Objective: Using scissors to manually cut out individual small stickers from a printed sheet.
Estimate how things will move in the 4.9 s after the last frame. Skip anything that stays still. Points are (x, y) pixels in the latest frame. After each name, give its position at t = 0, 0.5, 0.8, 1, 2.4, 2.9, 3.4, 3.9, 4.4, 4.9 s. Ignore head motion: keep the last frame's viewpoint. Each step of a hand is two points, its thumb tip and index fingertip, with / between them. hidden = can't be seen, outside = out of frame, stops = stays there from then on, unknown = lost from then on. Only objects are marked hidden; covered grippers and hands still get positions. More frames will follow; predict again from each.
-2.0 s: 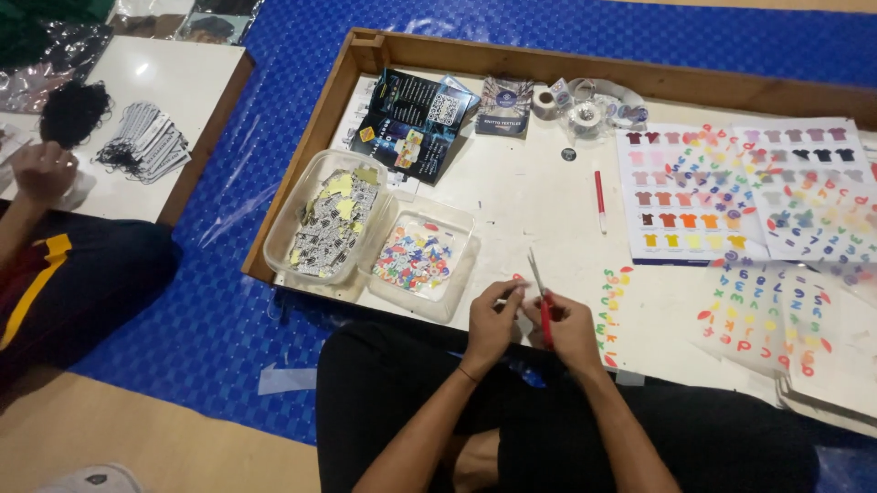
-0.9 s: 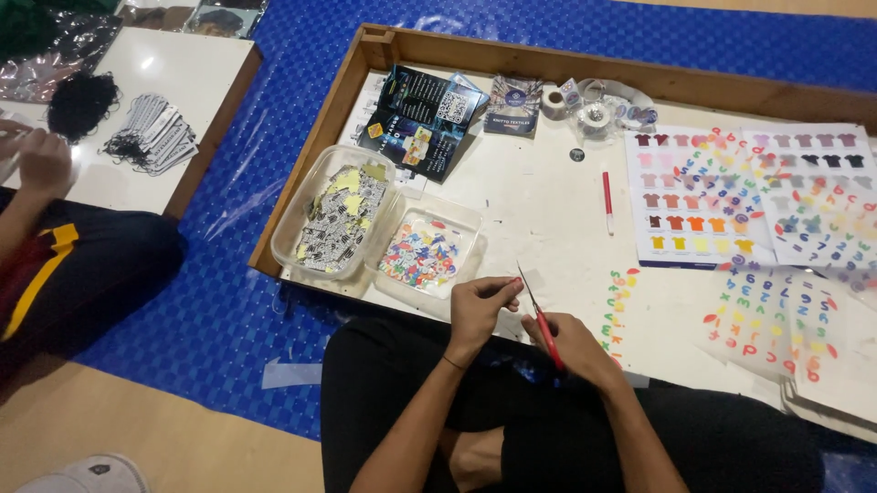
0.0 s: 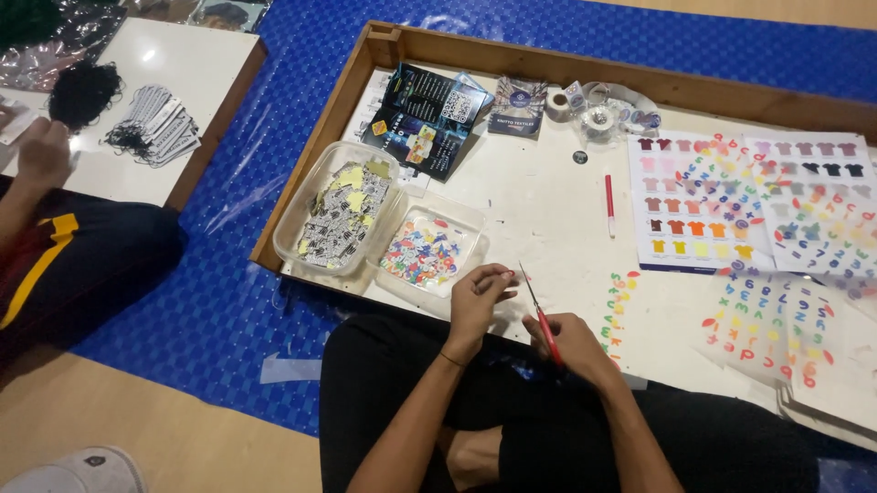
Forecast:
left hand: (509, 276)/(507, 269) (524, 285)/(519, 281) (527, 287)/(525, 286) (526, 288)/(524, 286) (519, 285)/(521, 279) (520, 285)/(522, 277) (518, 285)/(521, 275) stops

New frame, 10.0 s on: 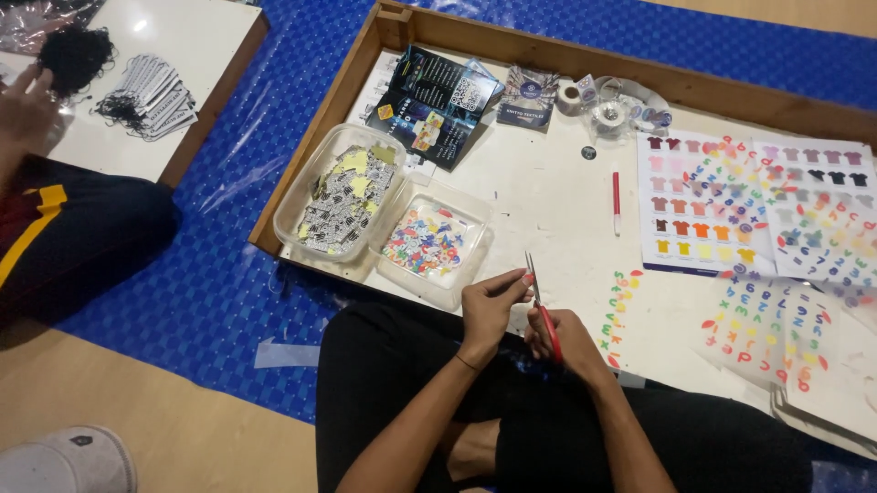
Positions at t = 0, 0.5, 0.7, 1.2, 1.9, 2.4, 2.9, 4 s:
left hand: (529, 282)/(521, 270) (529, 286)/(516, 261) (529, 288)/(512, 253) (529, 289)/(513, 256) (535, 287)/(527, 272) (528, 286)/(528, 285) stops

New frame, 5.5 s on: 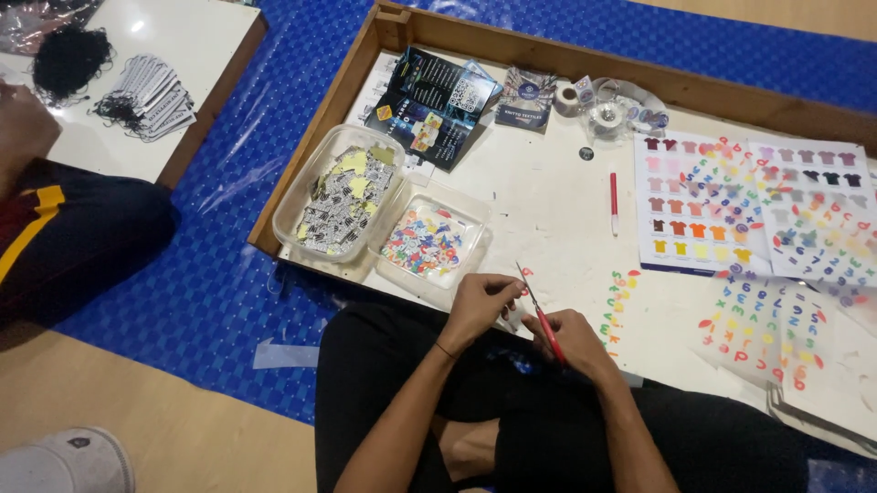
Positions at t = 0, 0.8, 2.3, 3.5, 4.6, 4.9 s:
red-handled scissors: (539, 311) (540, 306) (539, 308) (587, 290) (539, 302) (540, 302)
left hand: (519, 287)/(520, 286) (529, 283)/(528, 283) (527, 285)/(527, 286) (532, 289)/(537, 293) (534, 281)/(533, 282) (533, 280)/(531, 280)
right hand: (522, 319)/(541, 354) (518, 311)/(537, 350) (518, 313)/(542, 352) (553, 296)/(555, 302) (525, 295)/(525, 337) (524, 298)/(524, 339)

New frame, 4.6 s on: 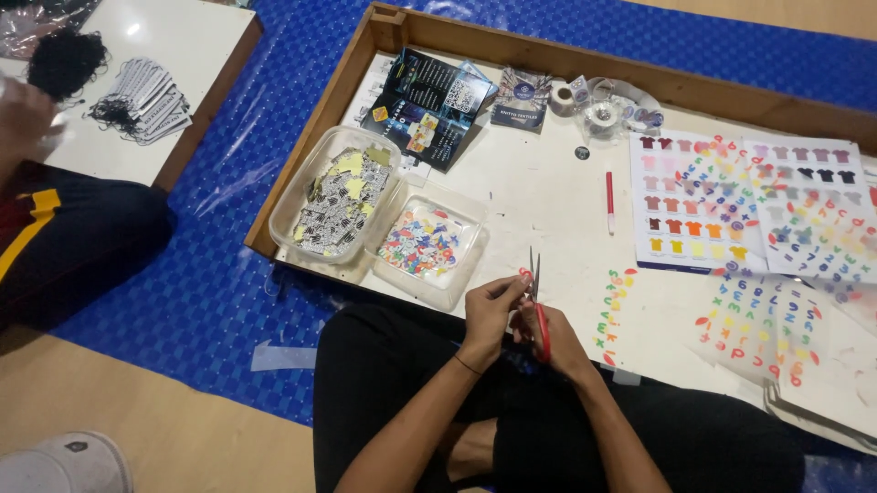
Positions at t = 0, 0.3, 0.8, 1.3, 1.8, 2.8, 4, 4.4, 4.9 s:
right hand: (522, 295)/(522, 336) (520, 298)/(521, 338) (525, 306)/(523, 341) (521, 310)/(529, 345) stops

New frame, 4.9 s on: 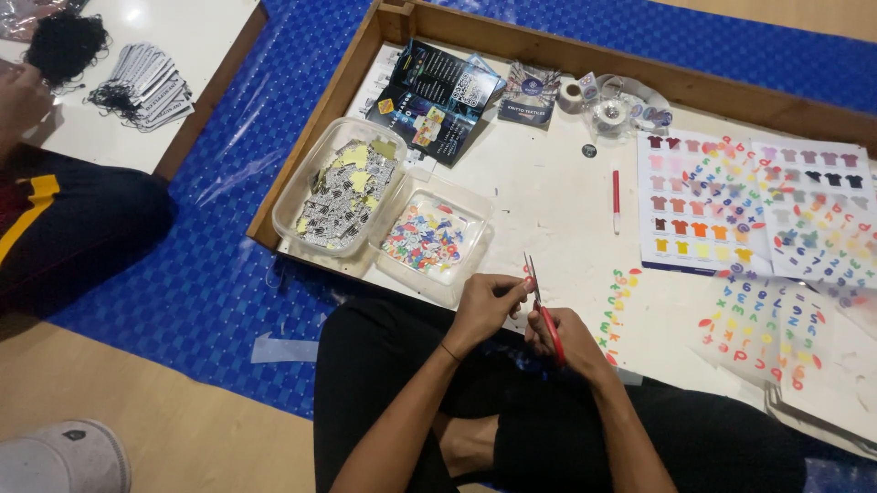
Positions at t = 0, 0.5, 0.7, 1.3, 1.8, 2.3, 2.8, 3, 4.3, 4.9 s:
left hand: (529, 286)/(529, 293) (529, 283)/(528, 290) (530, 285)/(529, 289) (528, 282)/(527, 280) (525, 281)/(526, 280) (520, 277)/(521, 269) (526, 279)/(524, 269) (525, 279)/(523, 270) (521, 277)/(521, 264) (522, 278)/(519, 264)

